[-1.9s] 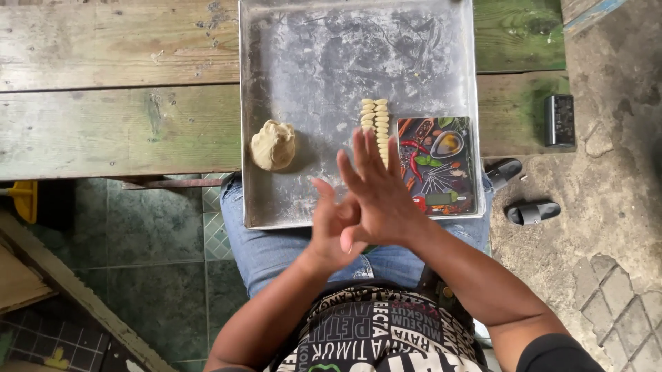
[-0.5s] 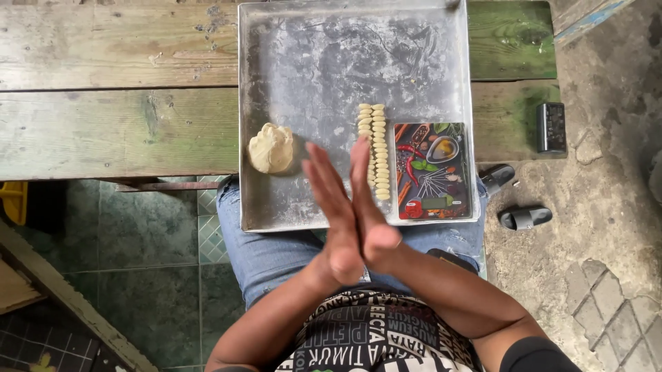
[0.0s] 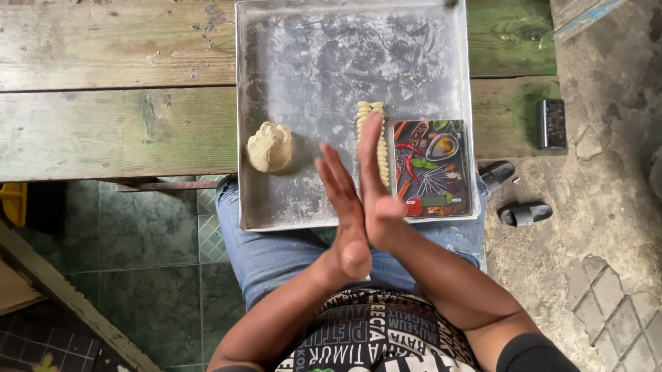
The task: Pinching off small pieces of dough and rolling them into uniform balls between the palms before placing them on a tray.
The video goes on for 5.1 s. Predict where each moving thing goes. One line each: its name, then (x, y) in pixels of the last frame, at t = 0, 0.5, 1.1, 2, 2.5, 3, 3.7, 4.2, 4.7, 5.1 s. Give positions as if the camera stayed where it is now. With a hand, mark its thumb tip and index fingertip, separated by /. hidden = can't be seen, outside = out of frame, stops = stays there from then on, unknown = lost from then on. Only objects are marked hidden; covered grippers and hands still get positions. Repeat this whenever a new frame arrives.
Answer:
small oval rolled dough piece: hidden hidden (339, 194) (337, 204) (336, 210) (342, 219) hidden hidden hidden (339, 219)
left hand: (353, 266)/(316, 164) (330, 240)/(330, 157) (300, 163)/(346, 136) (296, 162)/(359, 134) (281, 162)/(348, 127) (288, 166)/(354, 133) (269, 159)/(330, 121) (271, 163)/(330, 123) (277, 165)/(339, 128) (283, 159)/(341, 134)
right hand: (414, 205)/(388, 110) (407, 180)/(404, 100) (344, 227)/(346, 186) (333, 257)/(336, 198) (347, 229)/(352, 192) (340, 221)/(346, 201) (331, 260)/(330, 218) (329, 257)/(328, 214) (324, 251)/(325, 205) (335, 229)/(339, 198)

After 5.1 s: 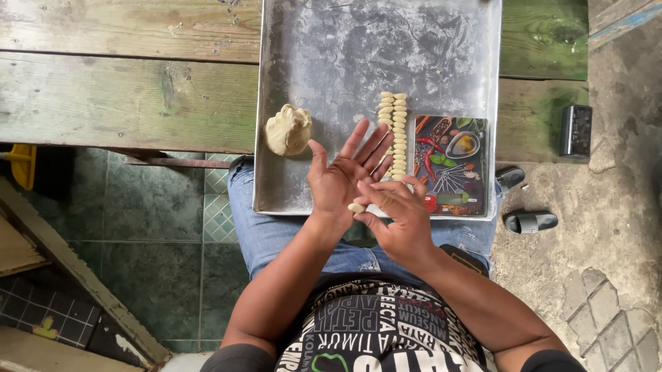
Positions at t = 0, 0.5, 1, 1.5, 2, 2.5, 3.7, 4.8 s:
small oval rolled dough piece: (357, 208) (373, 191) (385, 180) stops
left hand: (305, 142)/(367, 121) (338, 169)/(342, 156) (376, 189)/(376, 179) (379, 185)/(374, 180) (368, 174)/(366, 164) (321, 135)/(299, 103) (309, 126)/(302, 112) (314, 125)/(298, 110)
right hand: (352, 217)/(359, 186) (399, 176)/(401, 169) (387, 184)/(389, 177) (391, 183)/(397, 173) (399, 172)/(405, 167) (385, 182)/(388, 173) (312, 129)/(310, 129) (365, 148)/(359, 144)

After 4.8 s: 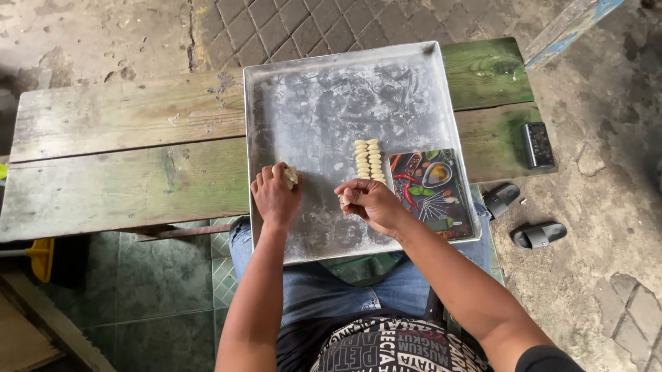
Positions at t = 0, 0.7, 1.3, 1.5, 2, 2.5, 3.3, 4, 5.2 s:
small pinch of dough: (346, 198) (388, 188) (364, 208) (358, 209) hidden hidden (413, 190) stops
left hand: (300, 179)/(284, 169) (300, 180)/(285, 169) (363, 214)/(363, 208) (358, 215)/(357, 203) (351, 213)/(352, 214) (288, 182)/(289, 184) (291, 184)/(293, 186) (296, 184)/(281, 164) (299, 187)/(281, 165)
right hand: (344, 193)/(339, 190) (390, 181)/(386, 183) (367, 205)/(367, 201) (364, 208)/(363, 205) (359, 211)/(359, 209) (382, 199)/(380, 198) (417, 199)/(418, 191) (418, 192)/(419, 186) (415, 191)/(418, 188)

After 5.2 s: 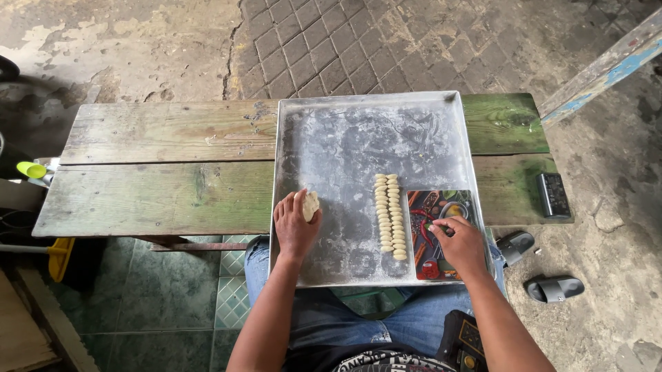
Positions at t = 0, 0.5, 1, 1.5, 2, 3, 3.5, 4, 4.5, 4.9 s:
small pinch of dough: (431, 227) (431, 228) (431, 228) (432, 230) (432, 230) (432, 230) (432, 231) (414, 237) (389, 246) (381, 253)
left hand: (319, 212)/(305, 190) (320, 212)/(305, 191) (320, 212)/(305, 191) (320, 212)/(306, 191) (320, 212)/(305, 191) (320, 212)/(305, 192) (319, 213)/(305, 193) (374, 241)/(372, 222) (383, 245)/(382, 244) (387, 255)/(380, 251)
right hand: (431, 228)/(434, 225) (432, 228)/(434, 225) (431, 229)/(433, 226) (431, 231)/(432, 226) (431, 232)/(431, 227) (431, 234)/(432, 228) (432, 234)/(432, 228) (414, 230)/(417, 226) (380, 251)/(384, 237) (378, 252)/(380, 246)

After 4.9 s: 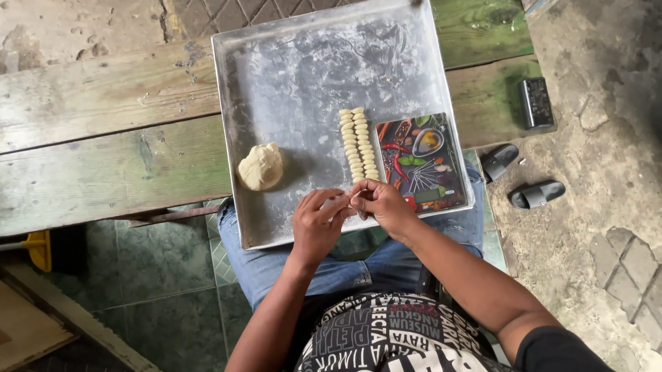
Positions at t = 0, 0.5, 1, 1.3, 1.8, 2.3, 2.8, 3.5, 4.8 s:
right hand: (350, 200)/(351, 193) (353, 205)/(354, 195) (341, 201)/(342, 209) (350, 197)/(347, 205) (343, 198)/(346, 215) (343, 200)/(347, 215) (350, 199)/(349, 206) (347, 201)/(345, 206) (347, 201)/(342, 204)

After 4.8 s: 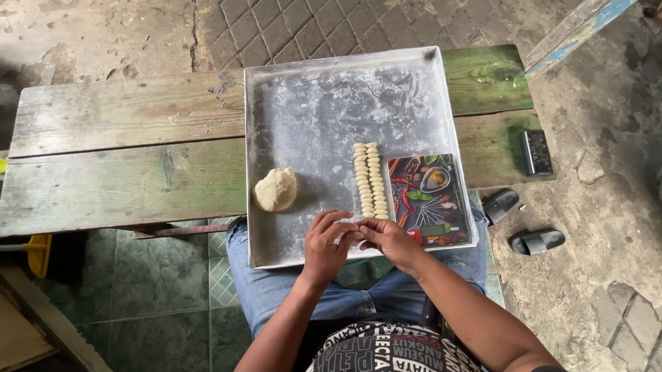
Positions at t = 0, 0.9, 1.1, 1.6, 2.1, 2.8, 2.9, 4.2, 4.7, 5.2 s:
left hand: (360, 228)/(358, 228) (360, 229)/(362, 226) (356, 225)/(359, 221) (361, 228)/(359, 227) (363, 233)/(368, 217) (362, 229)/(358, 227) (362, 230)/(359, 228) (362, 230)/(359, 223) (361, 233)/(360, 225) (359, 231)/(355, 230)

